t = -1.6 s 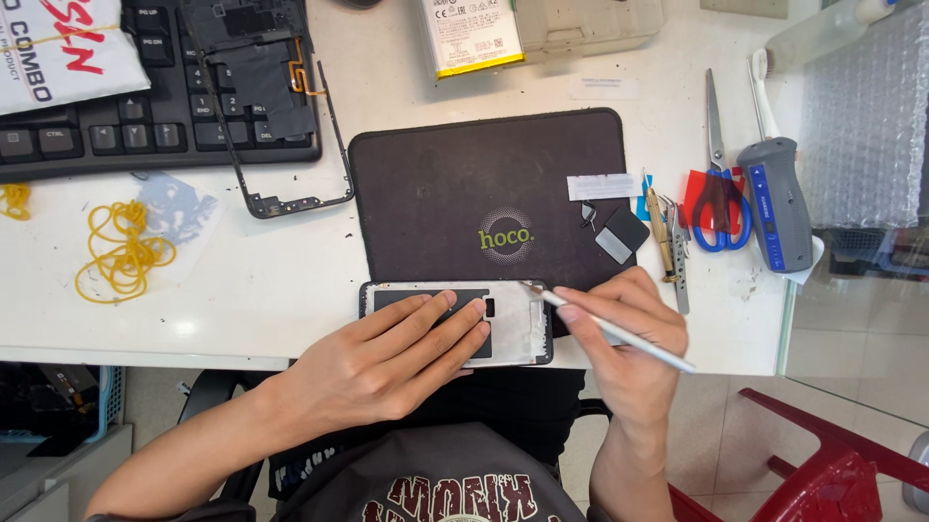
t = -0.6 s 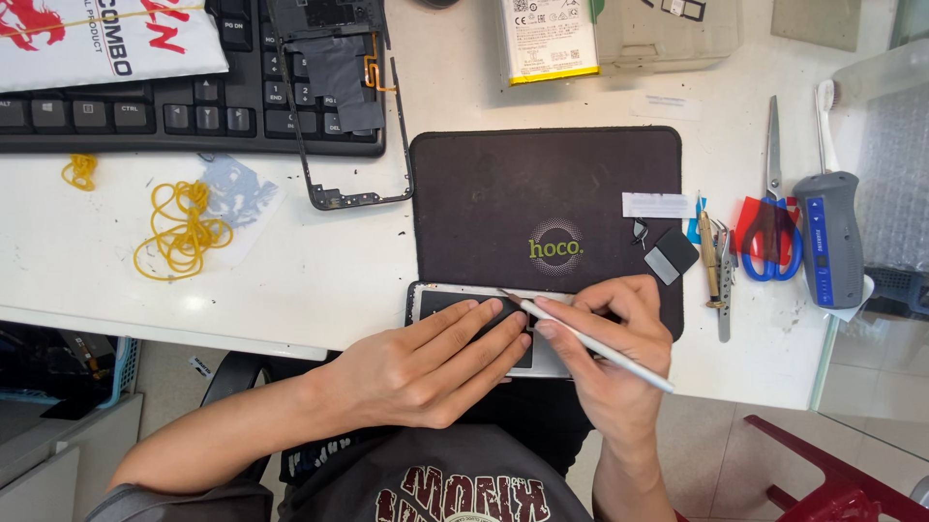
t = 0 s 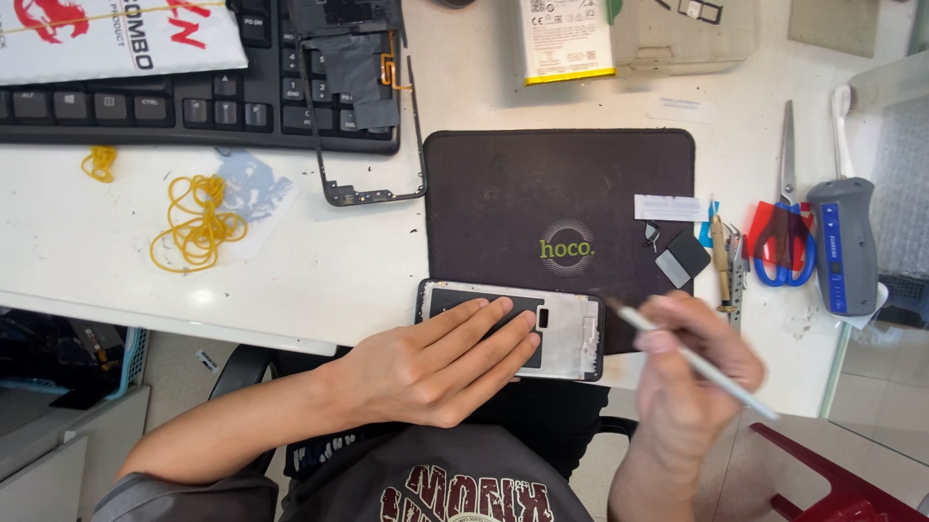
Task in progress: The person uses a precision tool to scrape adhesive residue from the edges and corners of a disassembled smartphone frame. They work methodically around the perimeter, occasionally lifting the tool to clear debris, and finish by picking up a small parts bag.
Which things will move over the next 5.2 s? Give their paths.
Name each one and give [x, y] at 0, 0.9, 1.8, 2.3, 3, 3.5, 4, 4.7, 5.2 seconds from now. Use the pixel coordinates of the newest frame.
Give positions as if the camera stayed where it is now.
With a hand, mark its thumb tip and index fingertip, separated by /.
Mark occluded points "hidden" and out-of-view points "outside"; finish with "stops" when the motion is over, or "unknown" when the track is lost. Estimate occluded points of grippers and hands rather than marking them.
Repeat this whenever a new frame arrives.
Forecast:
silver precision knife: [694, 360] [574, 327] [596, 371] [606, 331] [579, 324] [574, 323] [531, 319] [518, 320] [554, 329]
left hand: [494, 360]/[522, 335] [504, 362]/[529, 334] [499, 351]/[490, 329] [379, 261]/[364, 262] [484, 373]/[511, 341] [490, 375]/[513, 343] [489, 375]/[512, 343] [481, 375]/[508, 341] [481, 374]/[508, 339]
right hand: [647, 331]/[655, 316] [571, 329]/[573, 311] [581, 368]/[582, 349] [608, 340]/[609, 322] [575, 330]/[585, 309] [569, 327]/[579, 307] [534, 330]/[539, 311] [528, 325]/[534, 307] [549, 325]/[553, 308]

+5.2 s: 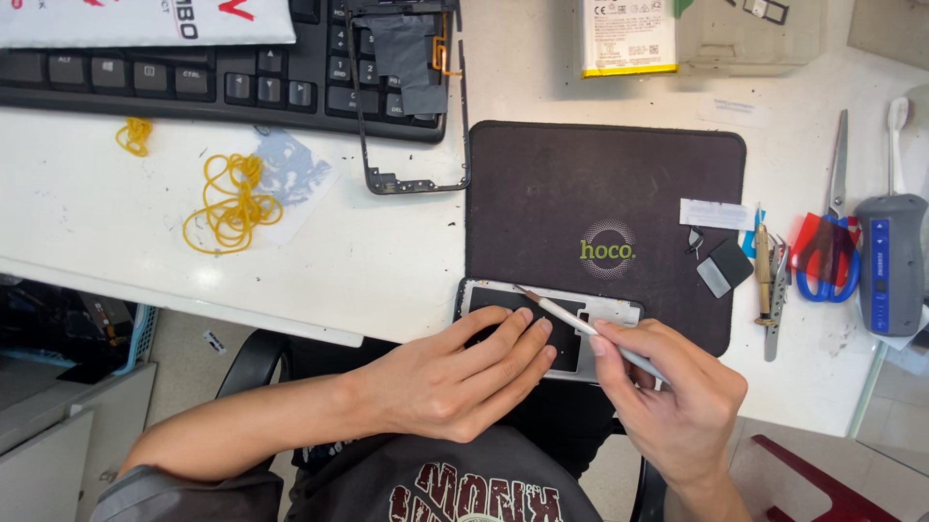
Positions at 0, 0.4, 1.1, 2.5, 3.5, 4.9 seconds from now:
silver precision knife: [599, 338] [590, 331] [561, 297] [753, 399] stops
silver and black smartphone frame: [547, 332] [547, 332] [547, 332] outside [538, 283] [583, 302]
white parts bag with red print: [151, 13] [151, 13] [151, 13] [151, 13] [170, 46] [397, 215]
left hand: [511, 378]/[542, 344] [513, 378]/[544, 343] [515, 385]/[536, 345] outside/[129, 402] [160, 181]/outside [384, 304]/[431, 239]
right hand: [584, 331]/[590, 315] [583, 331]/[589, 313] [571, 312]/[567, 284] [495, 480]/[459, 418] [527, 336]/[581, 259] [611, 147]/[611, 191]

